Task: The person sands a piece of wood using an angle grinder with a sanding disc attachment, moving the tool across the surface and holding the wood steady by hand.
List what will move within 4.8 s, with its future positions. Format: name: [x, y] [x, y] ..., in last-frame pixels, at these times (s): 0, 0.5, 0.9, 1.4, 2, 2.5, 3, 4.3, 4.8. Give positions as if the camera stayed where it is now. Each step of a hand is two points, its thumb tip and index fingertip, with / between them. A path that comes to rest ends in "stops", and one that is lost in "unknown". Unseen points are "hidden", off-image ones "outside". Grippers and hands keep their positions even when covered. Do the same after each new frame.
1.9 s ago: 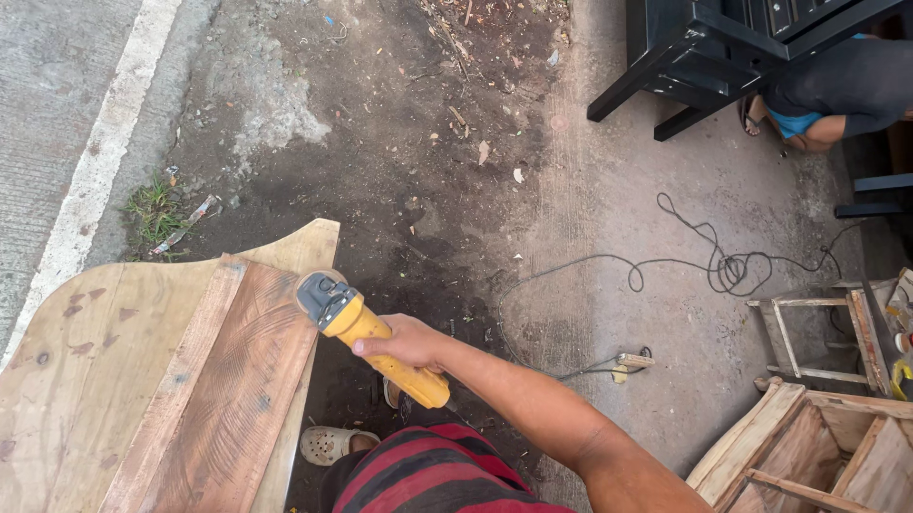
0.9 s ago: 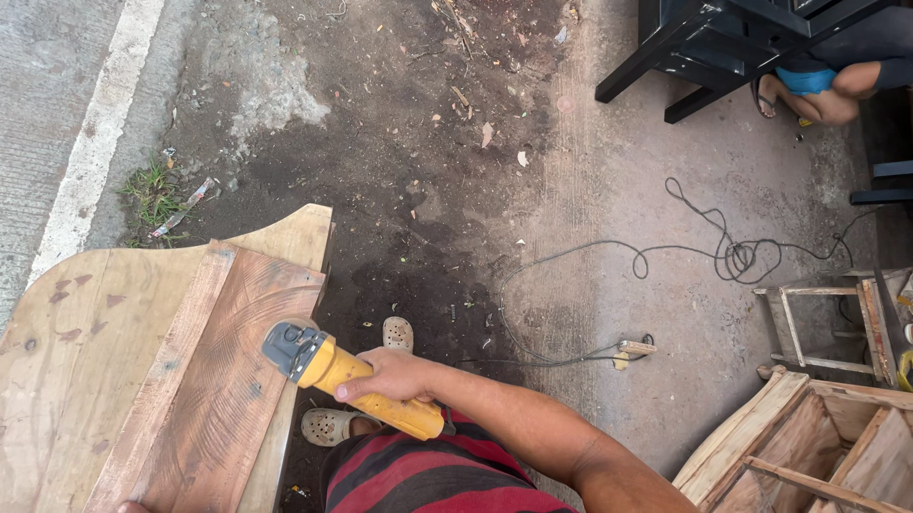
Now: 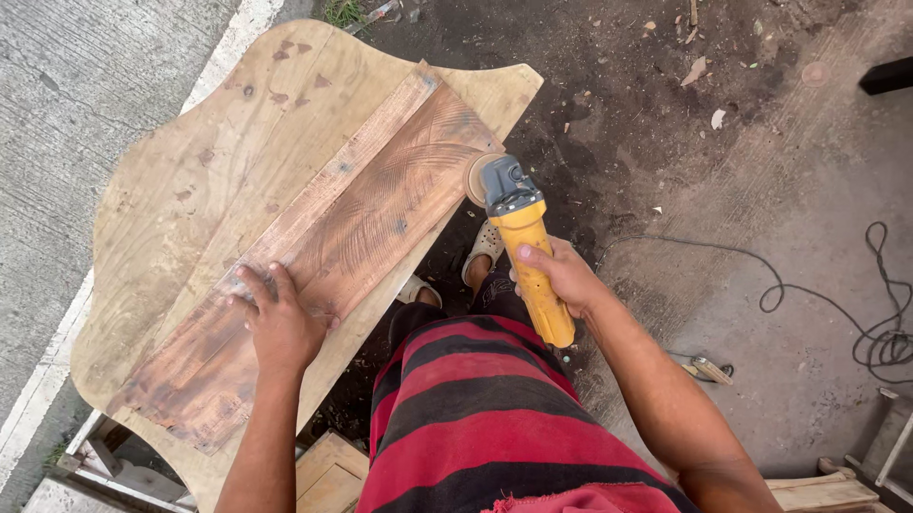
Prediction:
yellow angle grinder with sanding disc: [526, 244] [530, 239] [538, 222] [531, 222] [529, 227] [542, 225] [501, 242] [554, 222] [498, 260]
right hand: [519, 249]/[511, 251] [523, 241]/[520, 248] [528, 219]/[526, 229] [521, 216]/[520, 226] [520, 220]/[517, 231] [532, 218]/[528, 227] [489, 249]/[488, 250] [541, 225]/[538, 230] [486, 271]/[483, 266]

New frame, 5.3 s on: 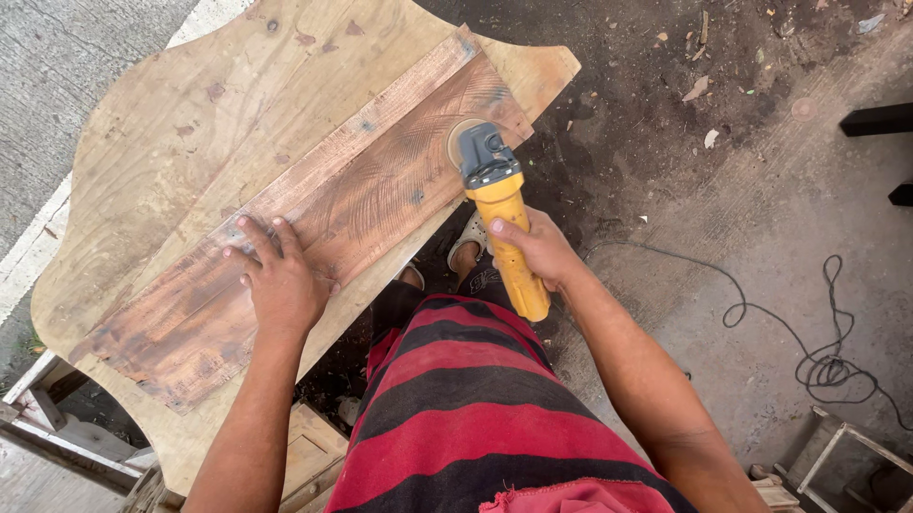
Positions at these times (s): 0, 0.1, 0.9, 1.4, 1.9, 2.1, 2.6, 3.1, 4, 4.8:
yellow angle grinder with sanding disc: [504, 217] [479, 223] [507, 213] [493, 226] [534, 181] [546, 181] [452, 222] [442, 242] [343, 230] [462, 243]
left hand: [338, 285]/[277, 221] [339, 285]/[278, 220] [342, 268]/[296, 216] [382, 236]/[330, 184] [339, 290]/[285, 232] [336, 281]/[288, 229] [373, 497]/[361, 421] outside outside [209, 439]/[140, 401]
right hand: [495, 222]/[492, 223] [471, 229]/[470, 228] [495, 218]/[492, 218] [482, 234]/[481, 225] [521, 183]/[519, 191] [536, 184]/[532, 192] [450, 245]/[452, 239] [426, 251]/[438, 252] [340, 252]/[356, 248] [447, 252]/[457, 249]

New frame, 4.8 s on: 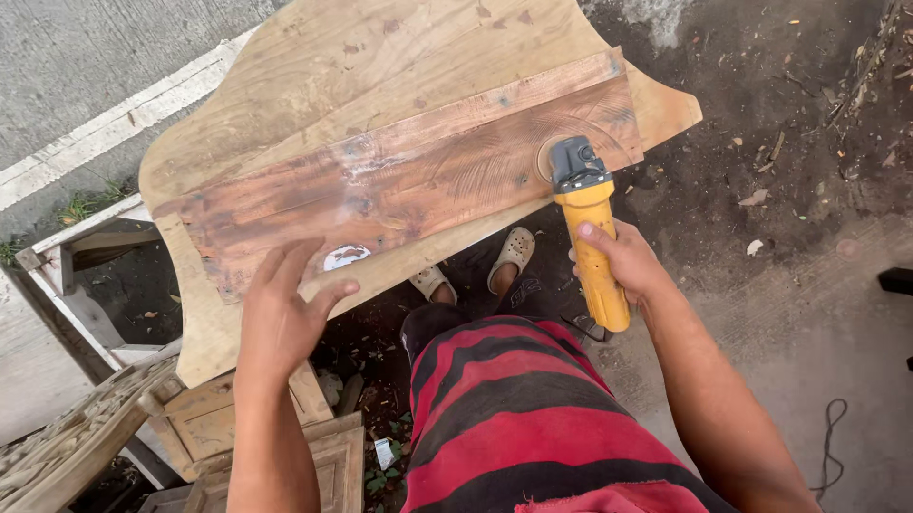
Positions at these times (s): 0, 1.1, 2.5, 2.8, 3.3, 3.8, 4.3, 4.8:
yellow angle grinder with sanding disc: [589, 227] [628, 206] [504, 237] [549, 224] [569, 229] [451, 247] [537, 228] [631, 198]
left hand: [361, 291]/[321, 236] [400, 235]/[329, 170] [492, 236]/[517, 247] [541, 221]/[559, 240] [568, 226]/[571, 254] [442, 253]/[468, 260] [528, 227]/[547, 249] [625, 196]/[628, 223]
right hand: [580, 226]/[576, 234] [618, 207]/[609, 216] [502, 264]/[489, 237] [547, 250]/[537, 234] [563, 252]/[554, 235] [452, 282]/[443, 252] [531, 254]/[522, 233] [625, 223]/[614, 209]

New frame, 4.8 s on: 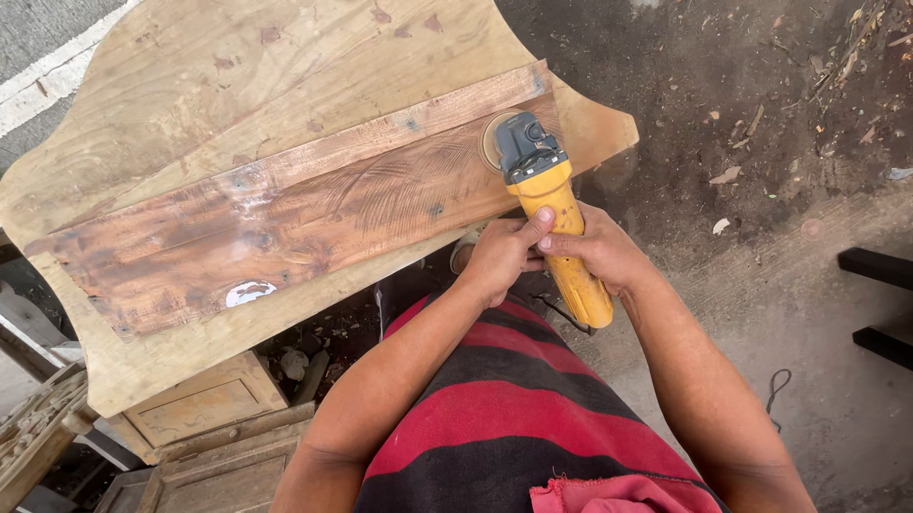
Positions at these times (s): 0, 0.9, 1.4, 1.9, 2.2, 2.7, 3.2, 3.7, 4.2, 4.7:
yellow angle grinder with sanding disc: [552, 211] [507, 231] [583, 204] [600, 244] [596, 226] [539, 236] [462, 251] [357, 264] [454, 240] [412, 260]
left hand: [544, 209]/[556, 232] [502, 236]/[520, 250] [577, 202]/[585, 229] [602, 239]/[594, 269] [591, 222]/[594, 247] [508, 246]/[506, 247] [142, 277]/[44, 224] [201, 267]/[107, 177] stops
right hand: [540, 243]/[536, 220] [506, 268]/[500, 234] [570, 234]/[567, 212] [587, 265]/[581, 243] [583, 253]/[579, 232] [530, 259]/[526, 246] [451, 266]/[453, 260] [336, 276]/[352, 268] [434, 247]/[446, 246] [398, 267]/[407, 264]

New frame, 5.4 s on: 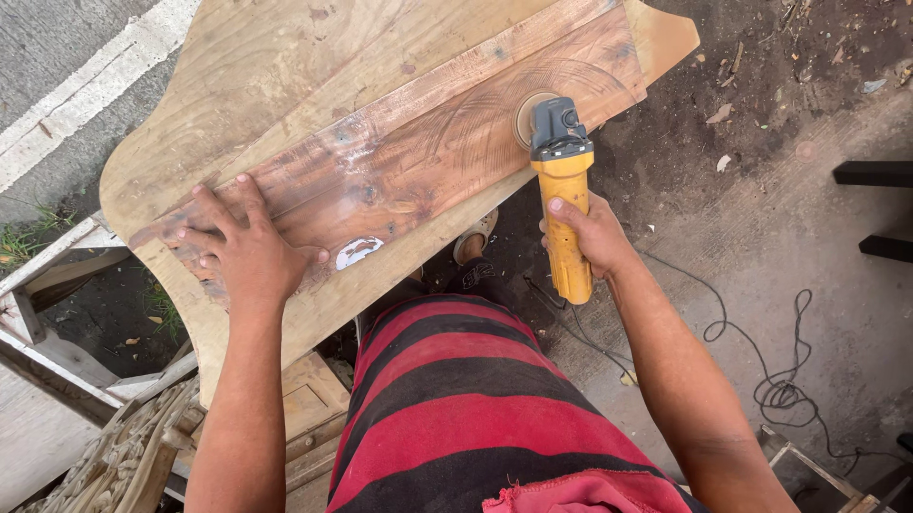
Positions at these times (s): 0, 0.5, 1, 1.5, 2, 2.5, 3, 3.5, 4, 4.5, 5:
yellow angle grinder with sanding disc: [564, 194] [597, 180] [510, 220] [641, 151] [505, 215] [520, 185] [606, 140] [614, 158] [659, 152] [490, 242] [444, 233]
left hand: [330, 256]/[239, 177] [330, 252]/[240, 174] [335, 249]/[246, 169] [330, 252]/[250, 174] [330, 253]/[254, 167] [328, 254]/[263, 172] [328, 256]/[263, 176] [328, 265]/[259, 184] [314, 275]/[250, 188] [302, 266]/[235, 179] [310, 263]/[230, 188]
right hand: [552, 201]/[550, 204] [590, 185]/[578, 191] [497, 236]/[494, 227] [627, 157]/[617, 164] [496, 228]/[495, 226] [506, 199]/[507, 199] [599, 148]/[591, 154] [610, 170]/[598, 169] [649, 162]/[637, 164] [486, 263]/[485, 252] [433, 250]/[438, 246]

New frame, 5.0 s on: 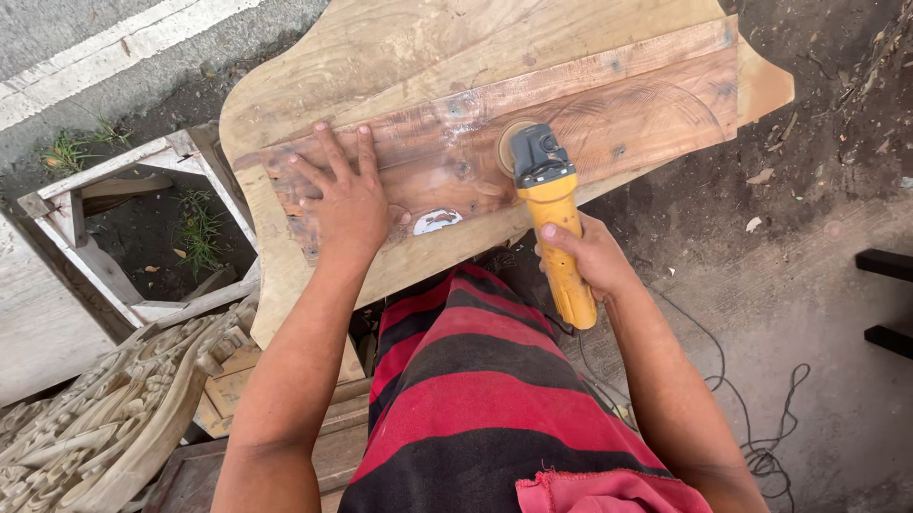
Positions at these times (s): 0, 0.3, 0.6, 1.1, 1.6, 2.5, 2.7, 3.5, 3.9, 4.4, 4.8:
yellow angle grinder with sanding disc: [553, 218] [590, 216] [515, 226] [657, 190] [572, 211] [561, 218] [622, 201] [587, 207] [680, 187] [469, 229] [517, 195]
left hand: [410, 218]/[364, 128] [410, 217]/[370, 128] [403, 219]/[373, 131] [393, 218]/[377, 130] [404, 227]/[371, 134] [398, 226]/[375, 133] [397, 225]/[376, 134] [392, 230]/[367, 136] [376, 225]/[364, 138] [350, 237]/[304, 151] [351, 238]/[298, 150]
right hand: [544, 231]/[539, 230] [580, 221]/[571, 224] [514, 246]/[510, 232] [645, 200]/[630, 203] [574, 231]/[563, 225] [555, 244]/[547, 226] [614, 220]/[604, 217] [588, 228]/[576, 221] [666, 198]/[647, 201] [467, 255]/[466, 232] [504, 211]/[506, 205]

